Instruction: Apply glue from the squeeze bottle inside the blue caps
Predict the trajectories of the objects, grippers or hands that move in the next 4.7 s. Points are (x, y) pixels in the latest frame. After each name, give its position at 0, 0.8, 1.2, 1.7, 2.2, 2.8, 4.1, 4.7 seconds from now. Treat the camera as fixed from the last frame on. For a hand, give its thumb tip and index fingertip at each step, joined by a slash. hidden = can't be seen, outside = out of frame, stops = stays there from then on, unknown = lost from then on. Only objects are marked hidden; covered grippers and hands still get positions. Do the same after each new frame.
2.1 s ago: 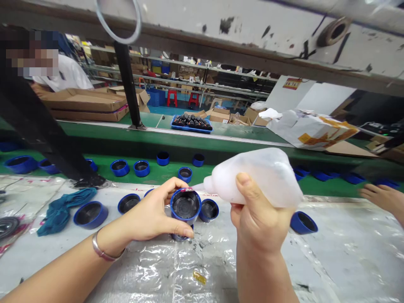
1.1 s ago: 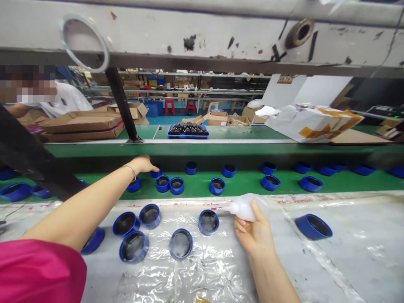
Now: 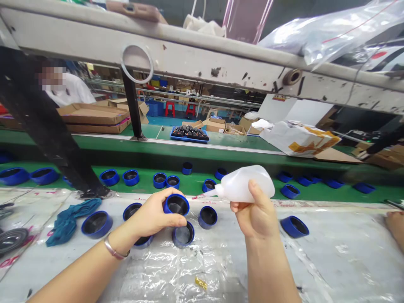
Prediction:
translucent white squeeze bottle: (245, 184) (231, 193) (230, 196) (230, 196) (233, 196) (238, 198) (236, 201) (234, 198)
blue cap with black interior: (176, 207) (176, 206) (176, 207) (176, 207) (175, 206) (174, 203) (180, 205) (184, 213)
left hand: (189, 220)/(184, 202) (188, 224)/(185, 200) (189, 224)/(186, 202) (189, 225)/(185, 202) (189, 224)/(183, 200) (187, 220)/(179, 193) (188, 221)/(187, 190) (194, 234)/(194, 198)
right hand: (249, 179)/(242, 178) (220, 191)/(226, 201) (218, 194)/(226, 203) (216, 195)/(225, 203) (216, 198)/(230, 207) (219, 199)/(238, 217) (217, 201)/(231, 221) (219, 198)/(229, 218)

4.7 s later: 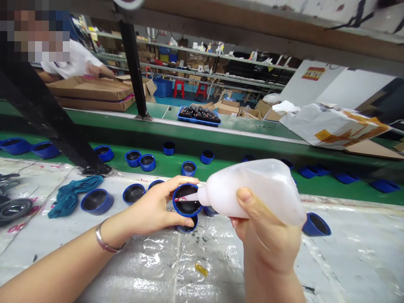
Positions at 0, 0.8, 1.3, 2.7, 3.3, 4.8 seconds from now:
translucent white squeeze bottle: (252, 190) (258, 183) (276, 181) (305, 175) (293, 175) (272, 185)
blue cap with black interior: (187, 200) (189, 202) (187, 201) (129, 160) stops
blue cap with black interior: (169, 148) (169, 148) (169, 148) (153, 146) (182, 172) (180, 190)
left hand: (197, 224)/(200, 184) (197, 229)/(193, 189) (199, 225)/(191, 191) (156, 142)/(153, 139) (186, 182)/(185, 164) (191, 208)/(187, 182)
right hand: (233, 188)/(243, 214) (241, 179)/(247, 200) (265, 172)/(263, 190) (304, 167)/(300, 169) (287, 166)/(284, 165) (251, 182)/(263, 200)

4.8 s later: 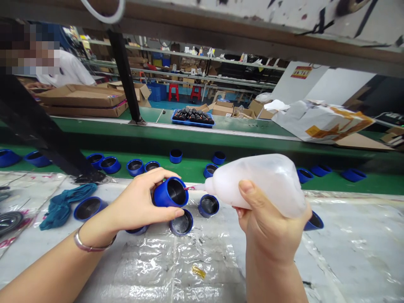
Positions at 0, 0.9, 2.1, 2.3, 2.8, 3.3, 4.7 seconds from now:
translucent white squeeze bottle: (257, 183) (262, 189) (250, 185) (251, 183) (255, 180) (282, 174) (268, 192)
blue cap with black interior: (171, 194) (172, 187) (187, 205) (188, 204) (187, 204) (169, 173) (177, 188)
left hand: (184, 210)/(180, 184) (181, 200)/(180, 172) (194, 228)/(197, 188) (195, 230)/(194, 190) (196, 232)/(188, 192) (176, 185)/(172, 171) (184, 203)/(182, 179)
right hand: (237, 181)/(250, 198) (239, 185)/(249, 215) (235, 181)/(243, 198) (236, 179)/(244, 187) (241, 177)/(249, 186) (275, 166)/(278, 163) (242, 186)/(260, 201)

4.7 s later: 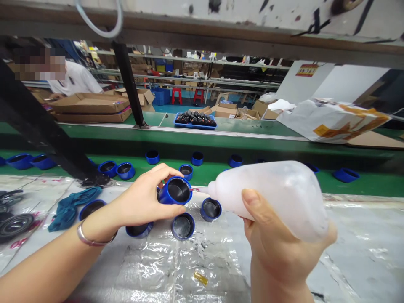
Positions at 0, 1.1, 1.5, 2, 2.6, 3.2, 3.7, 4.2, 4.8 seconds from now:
translucent white squeeze bottle: (268, 195) (278, 176) (260, 183) (259, 186) (265, 190) (268, 192) (270, 194) (261, 195) (251, 193)
blue cap with black interior: (176, 192) (133, 176) (115, 170) stops
blue cap with black interior: (152, 157) (165, 161) (179, 196) (178, 198) (174, 198) (173, 195) (173, 190) (178, 193) (185, 205)
left hand: (184, 206)/(183, 182) (169, 172)/(166, 157) (186, 217)/(188, 192) (186, 220)/(188, 196) (182, 218)/(185, 191) (181, 211)/(183, 182) (180, 202)/(183, 176) (185, 204)/(189, 177) (193, 221)/(199, 189)
right hand: (242, 190)/(261, 205) (267, 168)/(270, 167) (245, 182)/(250, 199) (238, 185)/(256, 188) (236, 188)/(256, 199) (238, 190)/(261, 208) (239, 190)/(264, 224) (236, 194)/(250, 230) (230, 191)/(244, 218)

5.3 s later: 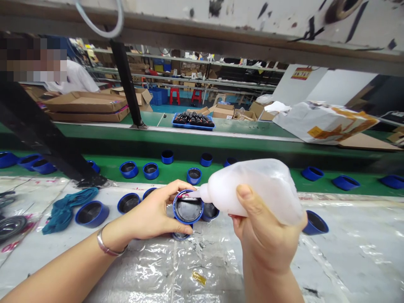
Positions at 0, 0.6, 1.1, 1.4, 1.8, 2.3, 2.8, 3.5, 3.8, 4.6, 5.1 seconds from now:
translucent white squeeze bottle: (252, 189) (259, 186) (278, 186) (259, 199) (262, 202) (262, 202) (263, 210) (266, 225) (266, 226) (275, 233) (277, 236)
blue cap with black interior: (188, 206) (187, 206) (171, 218) hidden (169, 173) (157, 173) stops
blue cap with black interior: (167, 157) (167, 157) (167, 157) (167, 157) (167, 157) (156, 155) (177, 175) (192, 230) (195, 231) (202, 229) (204, 227)
left hand: (196, 234)/(197, 193) (196, 236)/(190, 195) (191, 233)/(185, 197) (186, 215)/(187, 187) (168, 182)/(168, 167) (160, 152)/(159, 147) (179, 185)/(180, 165) (194, 237)/(202, 209) (196, 238)/(201, 210) (193, 235)/(196, 212) (192, 230)/(196, 203)
right hand: (233, 187)/(242, 211) (241, 185)/(251, 193) (288, 176)/(272, 180) (270, 191)/(251, 191) (272, 194)/(258, 194) (272, 194)/(262, 197) unknown

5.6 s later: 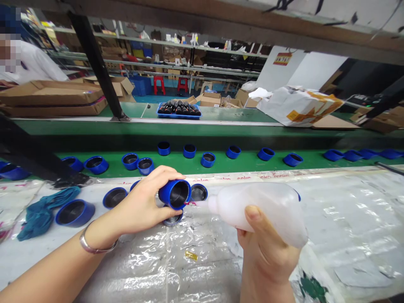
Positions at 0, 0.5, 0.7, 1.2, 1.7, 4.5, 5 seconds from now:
translucent white squeeze bottle: (259, 210) (255, 213) (253, 213) (251, 208) (255, 206) hidden (254, 194)
blue cap with black interior: (175, 194) (181, 195) (185, 199) (189, 207) (191, 210) (148, 163) (148, 163)
blue cap with black interior: (164, 148) (164, 148) (164, 148) (164, 148) (164, 148) (138, 145) (170, 195)
left hand: (183, 207)/(185, 183) (185, 208)/(189, 183) (189, 212)/(195, 185) (192, 229)/(202, 193) (195, 237)/(199, 198) (144, 143)/(141, 139) (179, 209)/(176, 188)
right hand: (239, 207)/(251, 230) (236, 212)/(241, 233) (235, 211)/(239, 233) (239, 203)/(247, 222) (242, 203)/(247, 208) unknown

